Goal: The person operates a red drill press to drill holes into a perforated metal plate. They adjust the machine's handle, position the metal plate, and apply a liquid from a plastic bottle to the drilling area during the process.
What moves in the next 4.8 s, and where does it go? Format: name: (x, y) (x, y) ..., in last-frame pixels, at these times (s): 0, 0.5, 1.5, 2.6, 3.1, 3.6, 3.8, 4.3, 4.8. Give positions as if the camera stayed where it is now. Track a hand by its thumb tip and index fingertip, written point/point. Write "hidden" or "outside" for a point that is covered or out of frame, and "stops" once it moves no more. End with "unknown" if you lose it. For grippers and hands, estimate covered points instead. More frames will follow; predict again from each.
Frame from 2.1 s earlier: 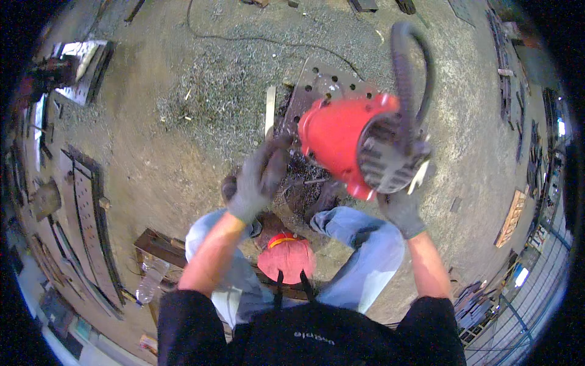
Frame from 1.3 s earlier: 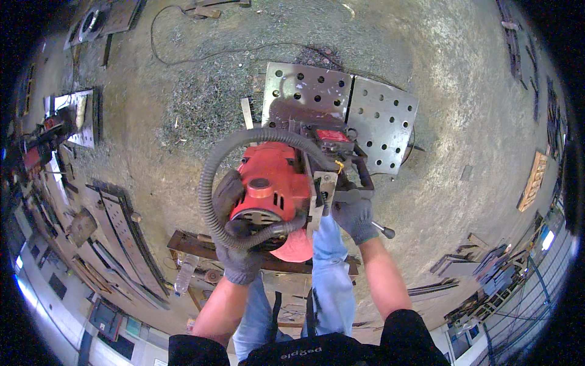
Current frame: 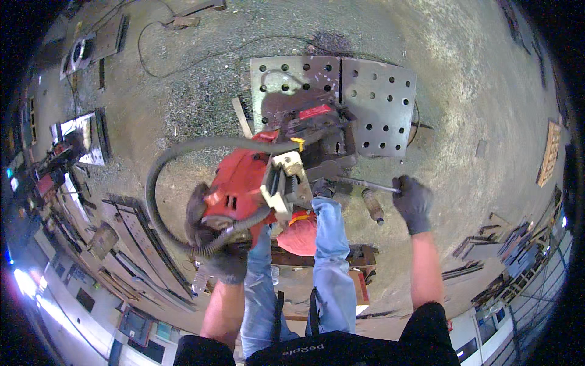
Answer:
red magnetic drill press: (274, 174) (288, 126) (287, 84) (253, 156) (263, 160) (263, 156) stops
left hand: (205, 212)/(217, 186) (196, 136)/(206, 100) (169, 76)/(176, 44) (123, 148)/(121, 106) (161, 157)/(181, 146) (186, 153)/(196, 143) (178, 147)/(193, 135) (184, 151)/(196, 141) (187, 152)/(198, 142)
right hand: (395, 182)/(401, 186) (364, 198)/(370, 196) (397, 139)/(409, 139) (381, 182)/(405, 165) (363, 168)/(380, 149) (384, 171)/(414, 164) stops

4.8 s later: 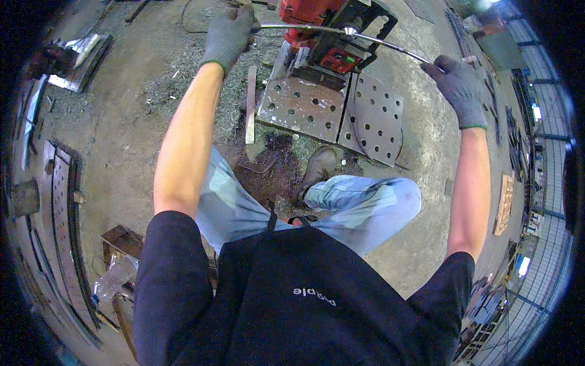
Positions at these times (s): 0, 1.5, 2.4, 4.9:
red magnetic drill press: (329, 35) (329, 52) (320, 44) (323, 57)
left hand: (254, 8)/(252, 23) outside/(245, 8) outside/(230, 19) outside
right hand: (424, 66)/(439, 70) (440, 137)/(438, 133) (345, 70)/(363, 52) (348, 231)/(366, 239)

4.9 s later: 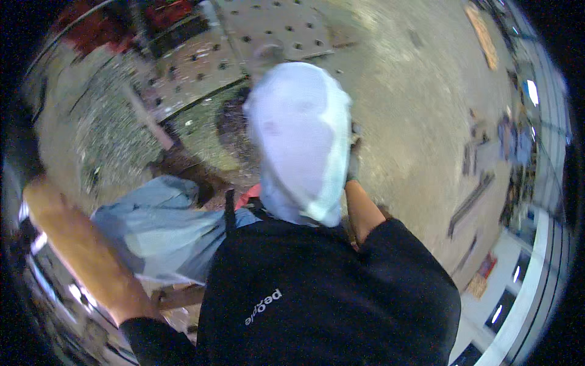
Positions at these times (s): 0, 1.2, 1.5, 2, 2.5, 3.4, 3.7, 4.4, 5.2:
red magnetic drill press: (142, 27) (121, 27) (131, 23) (136, 24) (129, 30) (140, 26) (143, 24) stops
plastic bottle of coolant: hidden (206, 109) (194, 135) (190, 139) (187, 150) (198, 144) (174, 142) (187, 151) (200, 148)
right hand: (331, 146)/(357, 141) (224, 48)/(219, 52) (181, 109)/(184, 119) (171, 115)/(181, 129) (180, 148)/(178, 126) (178, 125)/(185, 137) (163, 156)/(163, 124) (170, 158)/(171, 135) (176, 128)/(188, 138)

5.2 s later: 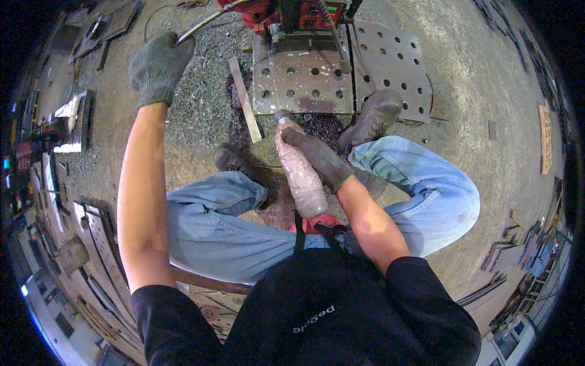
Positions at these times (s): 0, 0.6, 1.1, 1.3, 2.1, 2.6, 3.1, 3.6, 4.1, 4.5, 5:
red magnetic drill press: (292, 16) (289, 15) (283, 10) stops
plastic bottle of coolant: (299, 166) (283, 166) (295, 165) (304, 169) (292, 166) (294, 168) (308, 165) (308, 165) (290, 166) (290, 169) (297, 165)
right hand: (284, 136)/(286, 148) (269, 174)/(273, 144) (280, 151)/(281, 145) (290, 137)/(286, 145) (279, 160)/(281, 142) (281, 159)/(281, 145) (302, 123)/(290, 131) (299, 127)/(287, 132) (277, 160)/(278, 143) (276, 166)/(278, 144) (284, 147)/(284, 140)

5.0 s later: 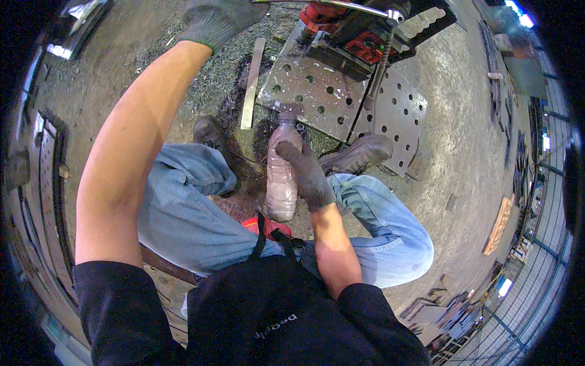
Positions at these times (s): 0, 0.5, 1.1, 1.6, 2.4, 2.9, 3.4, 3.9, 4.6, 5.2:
left hand: (259, 3)/(246, 2) (256, 6)/(245, 5) (257, 6)/(244, 4) (250, 6)/(233, 2) (254, 7)/(236, 0) (257, 10)/(238, 3) (256, 8)/(239, 2) (256, 8)/(240, 9) (255, 7)/(239, 0) (254, 10)/(234, 5)
right hand: (280, 148)/(279, 140) (295, 134)/(281, 135) (295, 134)/(282, 140) (262, 163)/(272, 134) (260, 160)/(267, 138) (288, 139)/(279, 145) (290, 136)/(278, 148) (283, 148)/(282, 132) (299, 131)/(281, 132) (290, 137)/(279, 140)

